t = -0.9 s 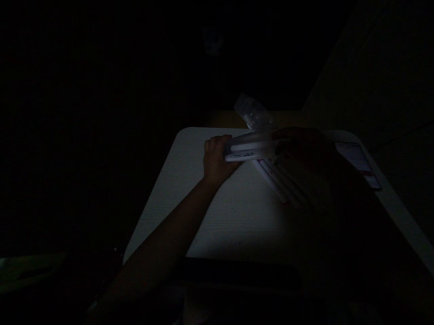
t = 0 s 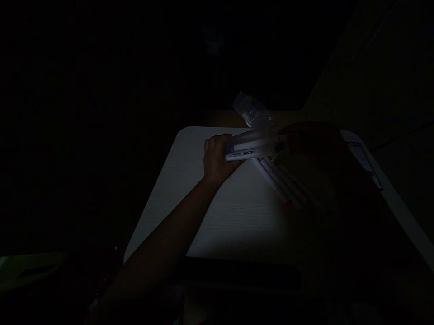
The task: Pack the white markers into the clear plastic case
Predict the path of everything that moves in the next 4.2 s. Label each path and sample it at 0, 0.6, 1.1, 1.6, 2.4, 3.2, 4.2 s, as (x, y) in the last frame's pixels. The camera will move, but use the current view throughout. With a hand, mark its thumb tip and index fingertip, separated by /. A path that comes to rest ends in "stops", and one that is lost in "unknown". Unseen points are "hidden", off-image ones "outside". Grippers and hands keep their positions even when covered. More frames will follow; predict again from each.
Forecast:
right hand: (290, 137)/(277, 133) (284, 138)/(271, 136) (279, 140)/(268, 138) (281, 140)/(268, 138) (279, 138)/(269, 136) stops

